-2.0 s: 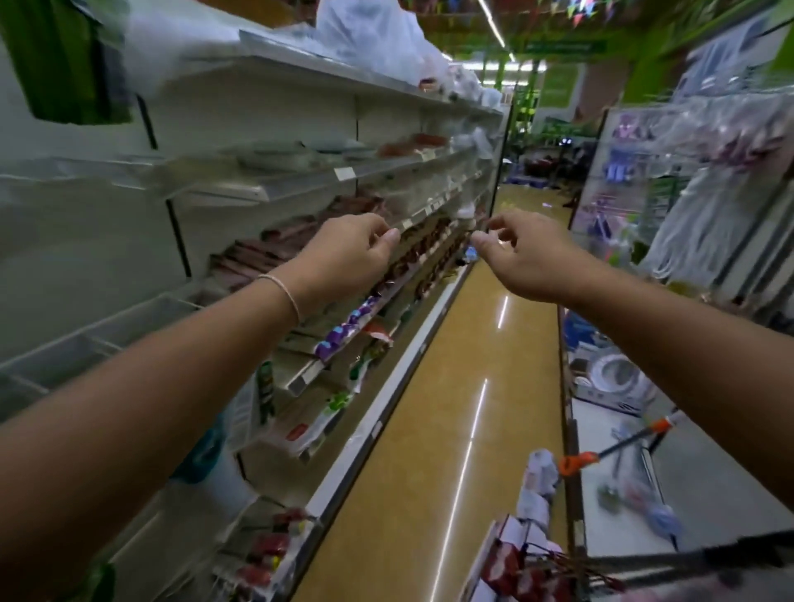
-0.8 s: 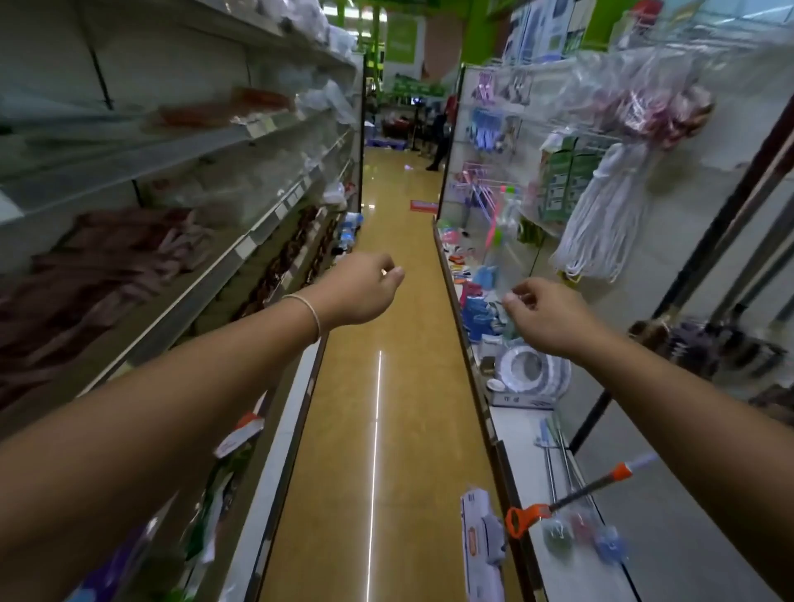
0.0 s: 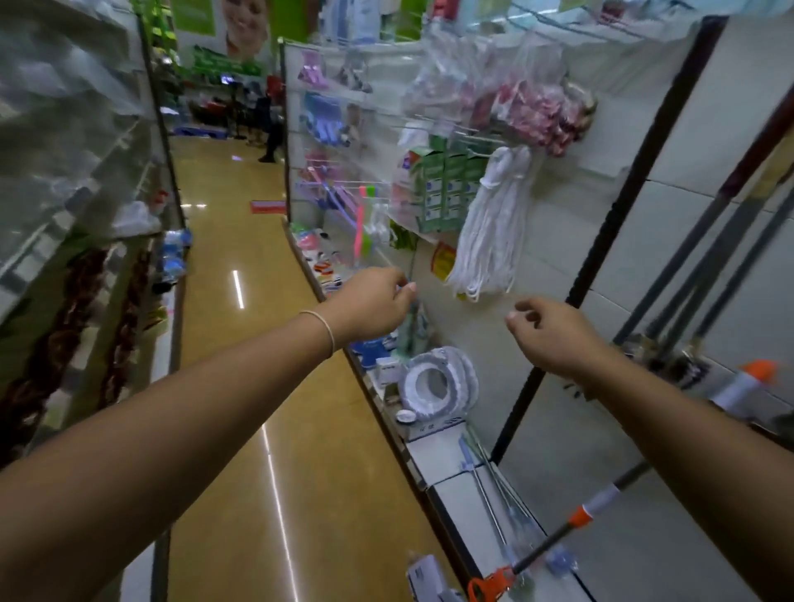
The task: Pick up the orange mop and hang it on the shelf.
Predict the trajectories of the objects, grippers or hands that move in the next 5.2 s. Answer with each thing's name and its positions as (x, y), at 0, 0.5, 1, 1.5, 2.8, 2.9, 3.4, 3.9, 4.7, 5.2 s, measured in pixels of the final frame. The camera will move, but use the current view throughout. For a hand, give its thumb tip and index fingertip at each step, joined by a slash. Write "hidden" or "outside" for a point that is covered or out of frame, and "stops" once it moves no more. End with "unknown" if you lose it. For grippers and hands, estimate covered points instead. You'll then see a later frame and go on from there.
orange and white handled mop: (586, 511) (586, 511) (586, 511) (586, 511) (555, 523) (554, 526) (540, 514) (578, 527) hidden hidden
left hand: (414, 282)/(399, 300) (533, 313)/(522, 322) (590, 355)/(581, 362) (573, 427)/(578, 426) (570, 497)/(571, 488) (569, 501)/(572, 494) (557, 483)/(566, 482) (642, 486)/(632, 486) unknown
right hand: (506, 310)/(516, 304) (604, 351)/(609, 354) (644, 377)/(647, 383) (630, 456)/(631, 462) (603, 456)/(609, 456) (598, 459)/(602, 460) (563, 450)/(567, 454) (681, 419)/(698, 414) unknown

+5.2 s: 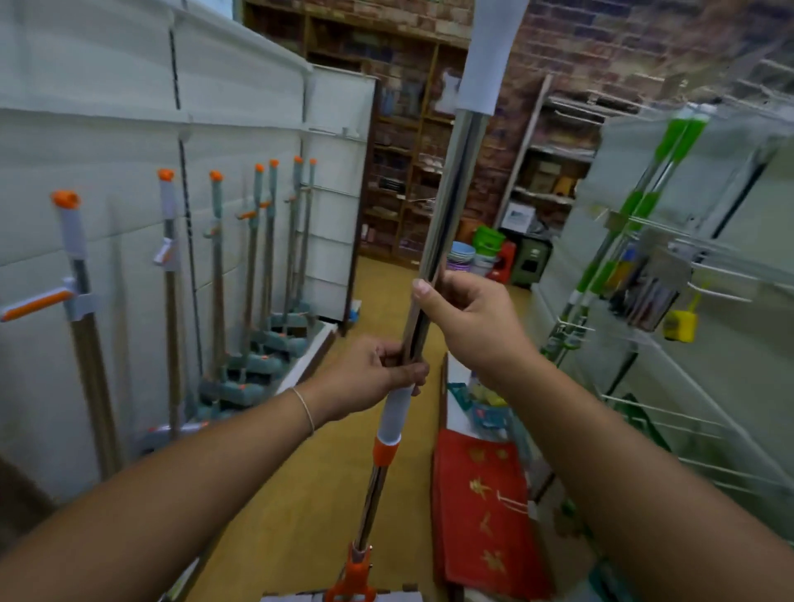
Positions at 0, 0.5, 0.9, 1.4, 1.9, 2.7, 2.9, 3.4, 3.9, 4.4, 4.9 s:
orange and white handled mop: (390, 437) (398, 323) (409, 284) (425, 250) (422, 230) (446, 214) (457, 211) (482, 201) (503, 190) (518, 195) (529, 198)
left hand: (423, 366)/(423, 370) (428, 295)/(427, 301) (433, 265)/(431, 270) (438, 239)/(437, 242) (439, 205)/(440, 207) (477, 183)/(479, 187) (486, 186)/(488, 188) (515, 181)/(516, 183) (543, 158)/(542, 158) (563, 153)/(564, 157) (575, 154)/(574, 158)
right hand: (415, 280)/(416, 302) (419, 241)/(420, 247) (428, 223)/(428, 226) (438, 190)/(437, 192) (435, 184)/(435, 187) (473, 166)/(474, 175) (482, 163)/(484, 171) (514, 160)/(513, 161) (547, 134)/(546, 140) (566, 129)/(563, 133) (579, 130)/(577, 134)

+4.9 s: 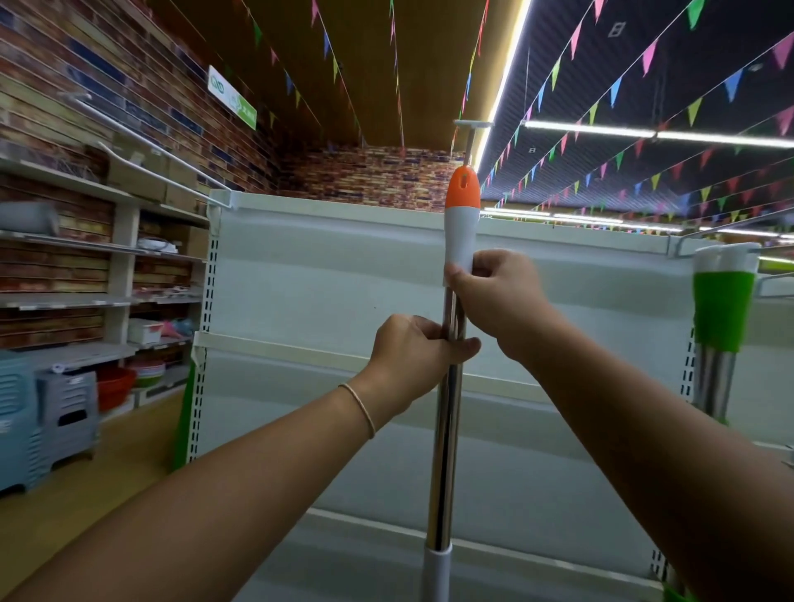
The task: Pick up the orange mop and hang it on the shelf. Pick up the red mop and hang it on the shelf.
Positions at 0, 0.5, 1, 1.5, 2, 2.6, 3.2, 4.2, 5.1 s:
orange and white handled mop: (437, 577) (438, 543) (427, 541) (431, 564) (436, 569) (418, 561) (435, 536) (436, 515) (451, 514)
left hand: (477, 339)/(465, 348) (464, 329)/(458, 337) (458, 331)/(448, 337) (465, 328)/(455, 335) (467, 334)/(452, 349) (456, 342)/(437, 352) (460, 339)/(448, 354) (456, 337)/(449, 351) (701, 488)/(689, 498)
right hand: (446, 260)/(446, 273) (444, 250)/(449, 266) (441, 252)/(442, 267) (445, 245)/(446, 264) (446, 256)/(444, 274) (442, 271)/(442, 288) (441, 284)/(443, 293) (438, 284)/(443, 294) outside

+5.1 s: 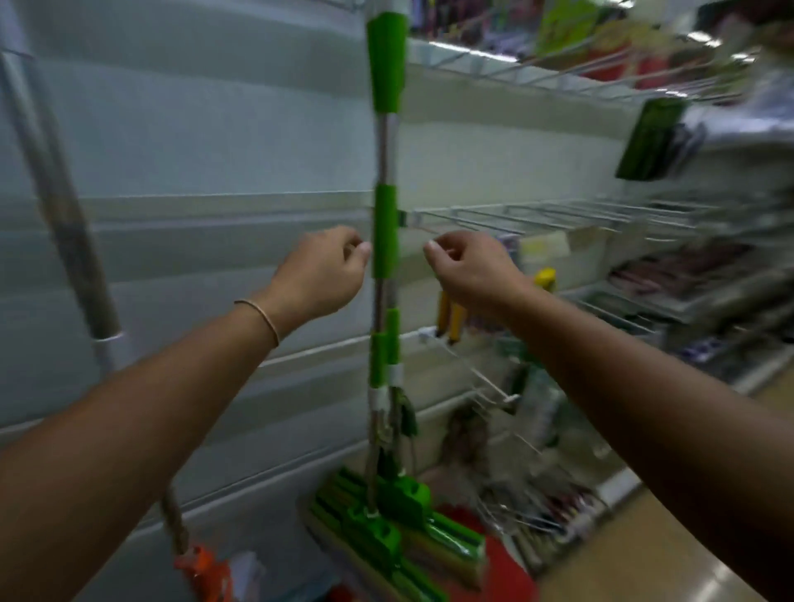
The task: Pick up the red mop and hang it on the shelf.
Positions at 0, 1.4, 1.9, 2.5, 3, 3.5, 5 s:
left hand: (366, 244)/(362, 256) outside outside outside outside outside outside
right hand: (426, 245)/(426, 265) outside outside outside outside outside outside

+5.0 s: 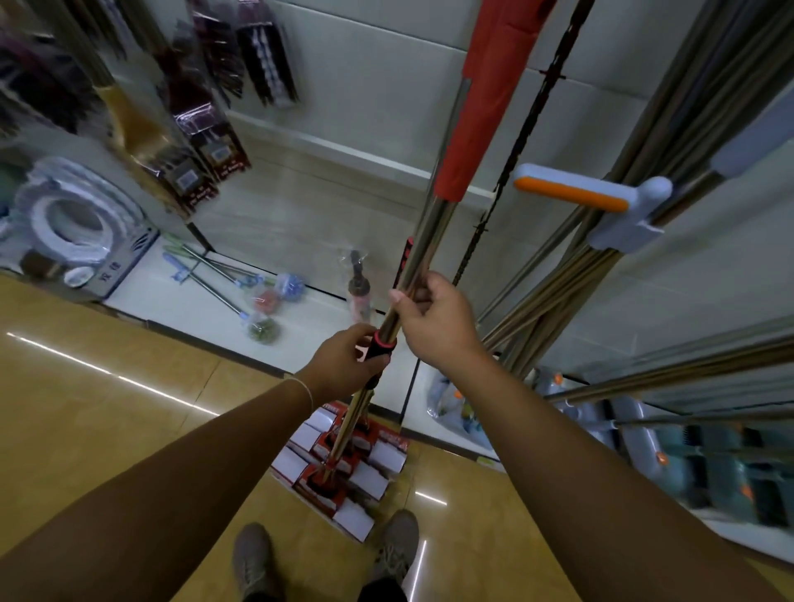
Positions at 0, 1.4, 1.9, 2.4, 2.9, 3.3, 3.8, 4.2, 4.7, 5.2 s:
red handled mop: (377, 357) outside hidden hidden hidden hidden hidden hidden hidden hidden
left hand: (388, 356)/(383, 336) outside unknown

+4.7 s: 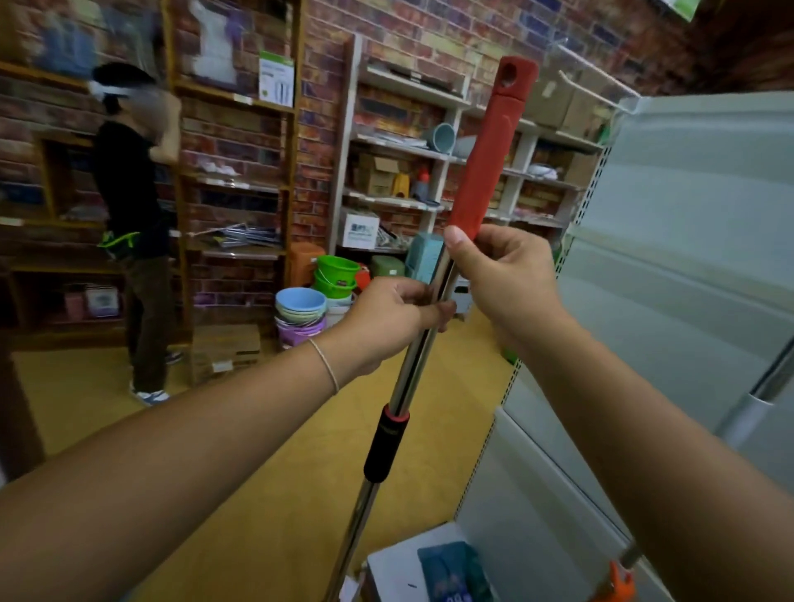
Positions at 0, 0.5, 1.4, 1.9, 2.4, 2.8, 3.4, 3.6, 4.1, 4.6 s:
red handled mop: (386, 446) (397, 349) (427, 260) (454, 249) (472, 249) (482, 257) (498, 269) (505, 270) (523, 275) (532, 277)
left hand: (453, 303)/(450, 304) (437, 265)/(438, 266) (478, 202)/(479, 205) (519, 185)/(517, 188) (536, 180)/(530, 184) (546, 187)/(539, 194) (563, 195)/(560, 202) (570, 198)/(567, 204) (588, 201)/(583, 209) (594, 203)/(590, 210)
right hand: (448, 227)/(443, 244) (432, 208)/(432, 217) (474, 163)/(475, 175) (518, 136)/(514, 148) (531, 133)/(525, 143) (541, 143)/(534, 152) (562, 155)/(558, 166) (570, 158)/(566, 167) (589, 162)/(585, 172) (598, 165)/(594, 174)

